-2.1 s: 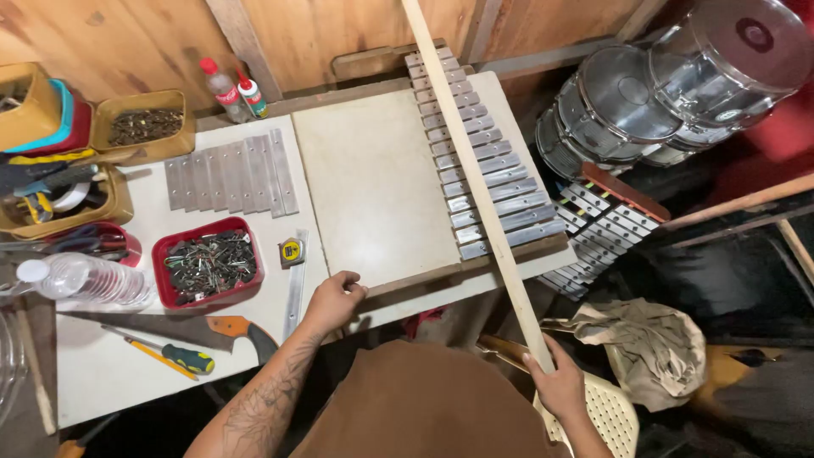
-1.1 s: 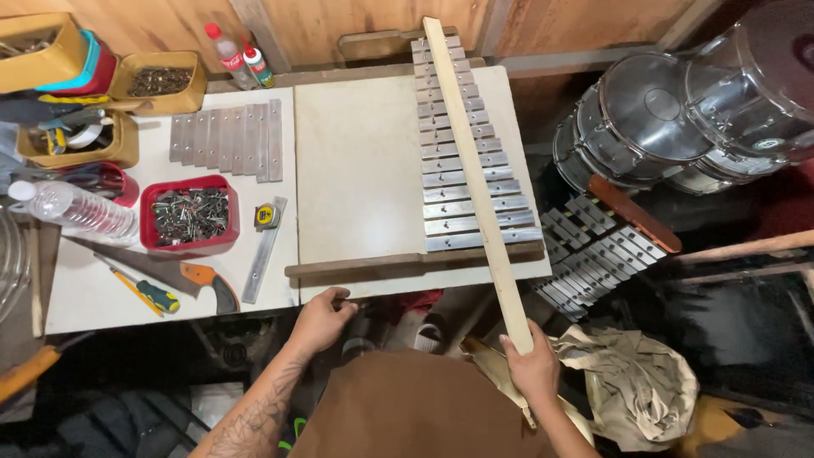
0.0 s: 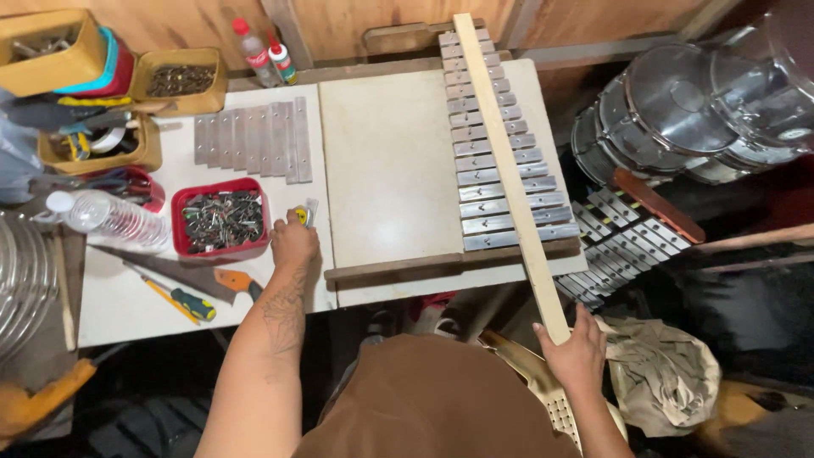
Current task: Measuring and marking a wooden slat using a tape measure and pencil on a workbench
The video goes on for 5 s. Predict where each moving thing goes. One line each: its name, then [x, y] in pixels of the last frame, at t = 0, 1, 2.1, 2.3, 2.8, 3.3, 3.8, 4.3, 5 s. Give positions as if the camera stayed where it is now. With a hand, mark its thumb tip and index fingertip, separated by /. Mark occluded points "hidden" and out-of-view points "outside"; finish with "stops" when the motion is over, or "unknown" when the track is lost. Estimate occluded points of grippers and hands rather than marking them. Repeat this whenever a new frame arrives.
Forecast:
long pale wooden slat: [525, 226] [522, 248] stops
yellow tape measure: [298, 216] [460, 281] [523, 326] [503, 302] [483, 298] [488, 329] [483, 323] [483, 326] [474, 329]
left hand: [311, 228]/[291, 212] [445, 300]/[445, 288] [424, 200]/[409, 193] [471, 232]/[465, 234] [427, 163]/[430, 167] [427, 111]/[432, 114] [429, 104]/[433, 105] stops
right hand: [538, 326]/[582, 304] [443, 281]/[449, 268] [515, 328]/[501, 309] [495, 302]/[490, 282] [477, 290]/[475, 270] [481, 325]/[483, 309] [476, 314]/[480, 300] [477, 315]/[479, 297] [464, 320]/[473, 299]

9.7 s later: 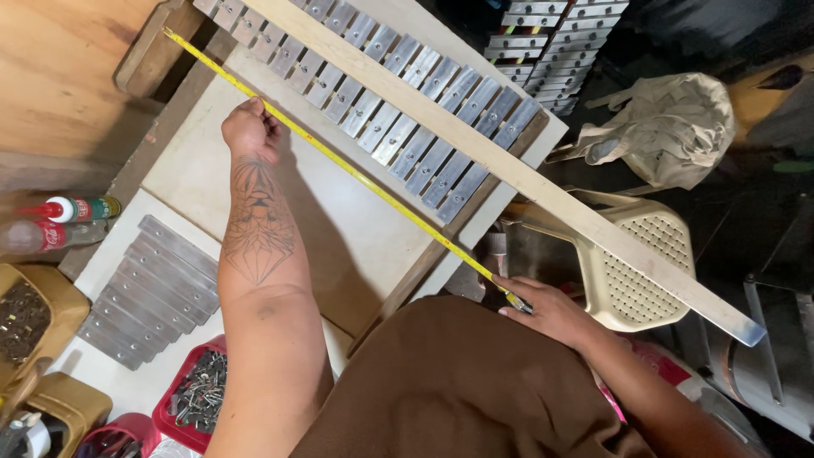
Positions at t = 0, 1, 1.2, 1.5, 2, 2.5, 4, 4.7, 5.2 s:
long pale wooden slat: [492, 156] [492, 156] [492, 156] [492, 156] [492, 156] [492, 156] [533, 190] [495, 236] [478, 249]
yellow tape measure: [516, 302] [516, 300] [517, 300] [517, 299] [545, 293] [588, 265] [717, 279] [747, 362] [689, 381]
left hand: [253, 100]/[261, 101] [253, 100]/[261, 101] [254, 100]/[261, 101] [252, 99]/[258, 100] [261, 92]/[268, 91] [484, 144]/[480, 148] [560, 209]/[568, 198] [583, 333]/[580, 287] [517, 306]/[536, 293]
right hand: [503, 309]/[491, 278] [504, 309]/[492, 278] [504, 308]/[491, 277] [503, 307]/[493, 276] [527, 299]/[527, 265] [566, 266]/[575, 242] [698, 274]/[699, 263] [732, 344]/[747, 342] [674, 364]/[690, 358]

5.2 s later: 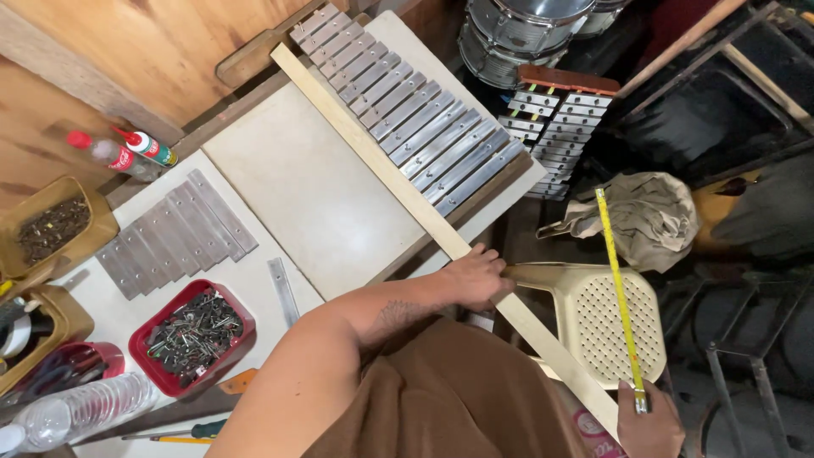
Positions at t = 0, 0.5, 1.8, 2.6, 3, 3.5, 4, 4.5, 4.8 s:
long pale wooden slat: [463, 253] [460, 255] [452, 258] [445, 248] [442, 249] [438, 252] [437, 253] [433, 251] [433, 247]
yellow tape measure: [641, 401] [632, 395] [618, 394] [611, 392] [606, 397] [603, 399] [602, 395] [558, 363] [542, 347]
left hand: [489, 295]/[506, 287] [487, 302]/[506, 283] [479, 306]/[502, 290] [464, 281]/[484, 263] [462, 279]/[481, 269] [455, 283]/[477, 272] [455, 283]/[476, 273] [455, 298]/[475, 268] [483, 256]/[470, 238]
right hand: [627, 382]/[643, 380] [617, 377]/[635, 376] [605, 380]/[619, 378] [597, 378]/[612, 374] [591, 382]/[605, 379] [590, 384]/[600, 380] [588, 380]/[599, 377] [542, 353]/[553, 344] [528, 341]/[537, 327]

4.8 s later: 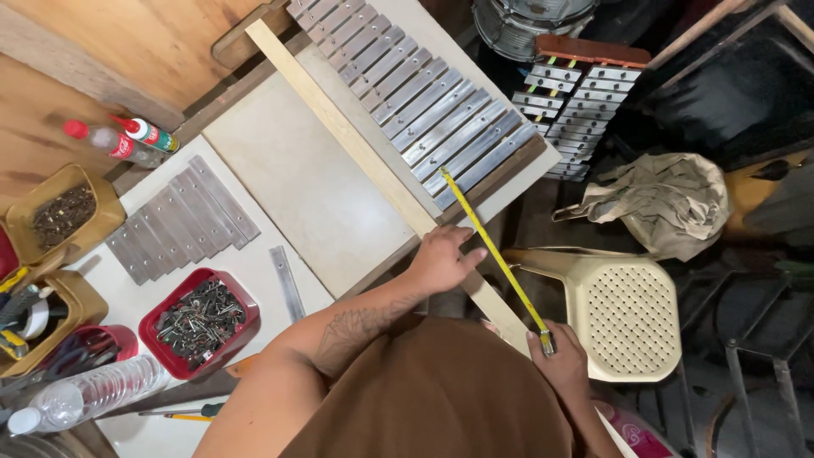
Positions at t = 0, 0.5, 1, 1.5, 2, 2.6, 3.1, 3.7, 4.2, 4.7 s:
long pale wooden slat: [435, 238] [427, 232] [420, 222] [417, 219] [412, 213] [409, 209] [405, 201] stops
yellow tape measure: [547, 342] [541, 337] [527, 327] [513, 308] [504, 300] [498, 295] stops
left hand: [485, 251]/[473, 230] [455, 191]/[457, 202] [335, 107]/[342, 105] [290, 71]/[294, 73] [281, 56]/[281, 62] [272, 56]/[276, 55] [288, 48]/[278, 58] [288, 60]/[285, 64] [287, 52]/[275, 66] [311, 68]/[298, 80]
right hand: [532, 335]/[543, 321] [526, 332]/[539, 316] [514, 326]/[523, 307] [502, 311]/[511, 293] [494, 307]/[499, 286] [488, 299]/[493, 282] [490, 299]/[494, 284] [488, 298]/[493, 281] [493, 305]/[496, 288] [490, 304]/[496, 286]

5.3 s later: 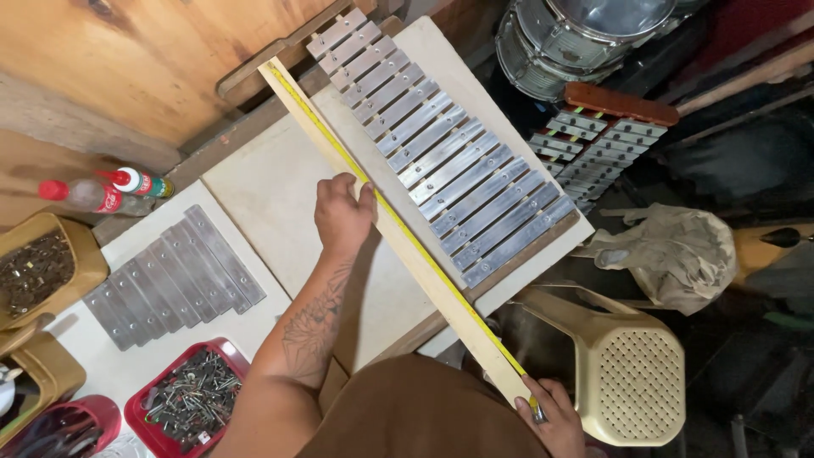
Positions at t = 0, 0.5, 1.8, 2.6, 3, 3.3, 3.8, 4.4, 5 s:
left hand: [368, 187]/[351, 178] [397, 230]/[415, 226] [376, 219]/[392, 229] [392, 212]/[403, 210] [344, 184]/[354, 202] [343, 183]/[356, 197] [347, 184]/[356, 192] stops

